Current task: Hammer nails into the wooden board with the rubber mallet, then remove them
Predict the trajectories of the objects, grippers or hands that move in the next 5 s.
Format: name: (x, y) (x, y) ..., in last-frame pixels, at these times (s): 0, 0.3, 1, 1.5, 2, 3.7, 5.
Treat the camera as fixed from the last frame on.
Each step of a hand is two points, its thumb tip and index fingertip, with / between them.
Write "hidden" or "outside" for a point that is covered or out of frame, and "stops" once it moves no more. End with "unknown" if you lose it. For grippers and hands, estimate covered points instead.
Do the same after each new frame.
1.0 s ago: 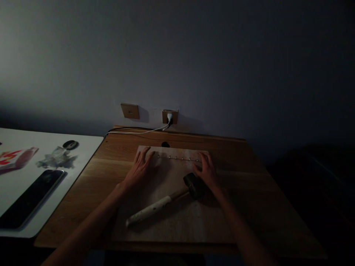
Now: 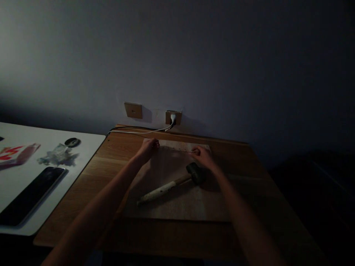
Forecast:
light wooden board: (175, 177) (175, 177) (175, 177) (175, 177) (175, 177) (138, 175) (176, 187)
rubber mallet with white handle: (175, 183) (175, 183) (175, 183) (175, 183) (175, 183) (175, 183) (177, 190)
bunch of small metal nails: (176, 149) (177, 149) hidden hidden hidden (176, 157) (176, 157)
right hand: (190, 151)/(193, 151) (196, 144)/(196, 147) (189, 141)/(188, 144) (178, 150)/(180, 149) (187, 142)/(189, 148) unknown

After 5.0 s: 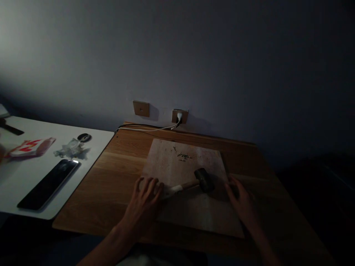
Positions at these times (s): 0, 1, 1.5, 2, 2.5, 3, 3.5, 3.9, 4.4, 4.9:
rubber mallet with white handle: (183, 187) (135, 170) (137, 169) (134, 170) (140, 162) (146, 159) (145, 160) (145, 162) (145, 162) (156, 158)
left hand: (161, 200)/(163, 187) (136, 184)/(132, 188) (136, 182)/(132, 185) (132, 182)/(128, 186) (137, 173)/(131, 178) (143, 169)/(138, 173) (141, 171)/(136, 176) (141, 172)/(136, 177) (140, 173)/(135, 178) (149, 169)/(145, 169)
right hand: (227, 184)/(227, 178) (190, 158)/(188, 158) (181, 150)/(177, 150) (166, 149)/(162, 149) (166, 151)/(164, 141) (172, 158)/(168, 154) (173, 147)/(170, 148) (173, 150)/(169, 150) (172, 150)/(168, 146) (183, 153)/(180, 147)

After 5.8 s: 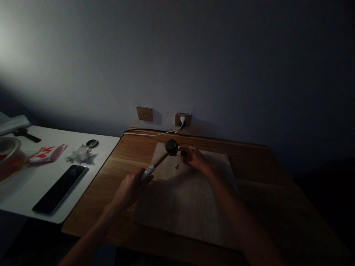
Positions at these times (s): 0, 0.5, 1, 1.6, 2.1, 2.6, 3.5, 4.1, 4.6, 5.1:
rubber mallet with white handle: (155, 166) (153, 166) (166, 163) (160, 161) (160, 164) (170, 164) (166, 162) (165, 163) (175, 164) (160, 158)
left hand: (150, 177)/(145, 181) (148, 178)/(143, 182) (158, 174)/(155, 174) (155, 173)/(151, 176) (155, 175)/(151, 178) (165, 174)/(161, 175) (162, 174)/(157, 177) (161, 174)/(156, 177) (170, 173)/(166, 174) (158, 169)/(153, 173)
right hand: (185, 158)/(177, 153) (183, 156)/(176, 147) (190, 156)/(188, 146) (191, 154)/(185, 153) (188, 159)/(184, 156) (191, 159)/(190, 152) (195, 156)/(189, 155) (193, 158)/(188, 157) (195, 160)/(195, 148) (179, 159)/(175, 158)

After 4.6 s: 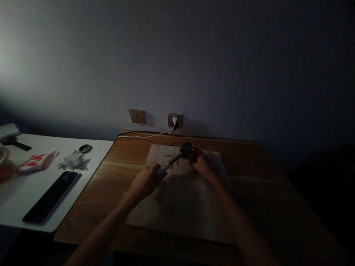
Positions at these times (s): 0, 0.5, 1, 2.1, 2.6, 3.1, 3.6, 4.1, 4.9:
rubber mallet with white handle: (169, 164) (153, 159) (146, 159) (170, 165) (177, 164) (165, 160) (171, 164) (173, 164) (172, 161)
left hand: (163, 174)/(160, 175) (151, 170)/(146, 175) (143, 171)/(139, 176) (167, 176)/(162, 180) (172, 176)/(168, 177) (163, 171)/(159, 175) (169, 175)/(164, 179) (170, 175)/(165, 179) (170, 171)/(166, 175)
right hand: (188, 159)/(188, 148) (172, 160)/(169, 158) (168, 155)/(166, 156) (195, 159)/(189, 154) (196, 160)/(197, 148) (179, 168)/(174, 167) (203, 158)/(199, 156) (201, 160)/(197, 157) (197, 165)/(190, 162)

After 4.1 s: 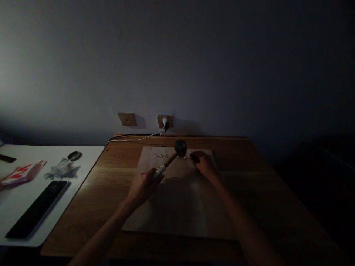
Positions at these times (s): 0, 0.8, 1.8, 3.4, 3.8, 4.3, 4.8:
light wooden board: (176, 189) (176, 189) (176, 189) (176, 189) (178, 188) (212, 189) (243, 185)
rubber mallet with white handle: (165, 166) (164, 163) (171, 166) (177, 185) (178, 175) stops
left hand: (161, 177)/(157, 181) (161, 173)/(157, 176) (167, 177)/(162, 181) (160, 197)/(167, 188) (140, 194)/(142, 183) (176, 204)/(176, 188) (216, 215)/(216, 193)
right hand: (193, 159)/(189, 156) (188, 164)/(182, 162) (201, 160)/(196, 157) (212, 170)/(214, 161) (214, 195)/(211, 185) (255, 194)/(249, 191) (287, 193)/(286, 189)

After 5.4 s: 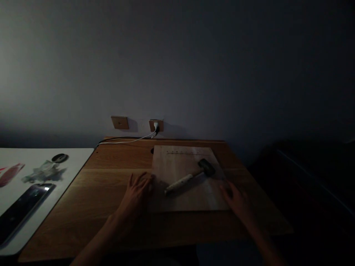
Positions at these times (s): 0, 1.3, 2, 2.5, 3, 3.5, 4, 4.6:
light wooden board: (187, 177) (160, 175) stops
bunch of small metal nails: (185, 153) (185, 153) (185, 153) (164, 150) (163, 149) (163, 150) hidden hidden
left hand: (151, 189)/(154, 182) (145, 152)/(147, 153) (147, 142)/(145, 145) (150, 151)/(152, 152) (147, 143)/(149, 148) (153, 153)/(156, 151) (154, 145)/(154, 148) (158, 152)/(160, 153)
right hand: (221, 186)/(222, 182) (182, 147)/(182, 147) (188, 135)/(185, 135) (176, 152)/(178, 153) (176, 143)/(176, 146) (172, 140)/(173, 145) (169, 147)/(169, 148) (168, 151)/(167, 152)

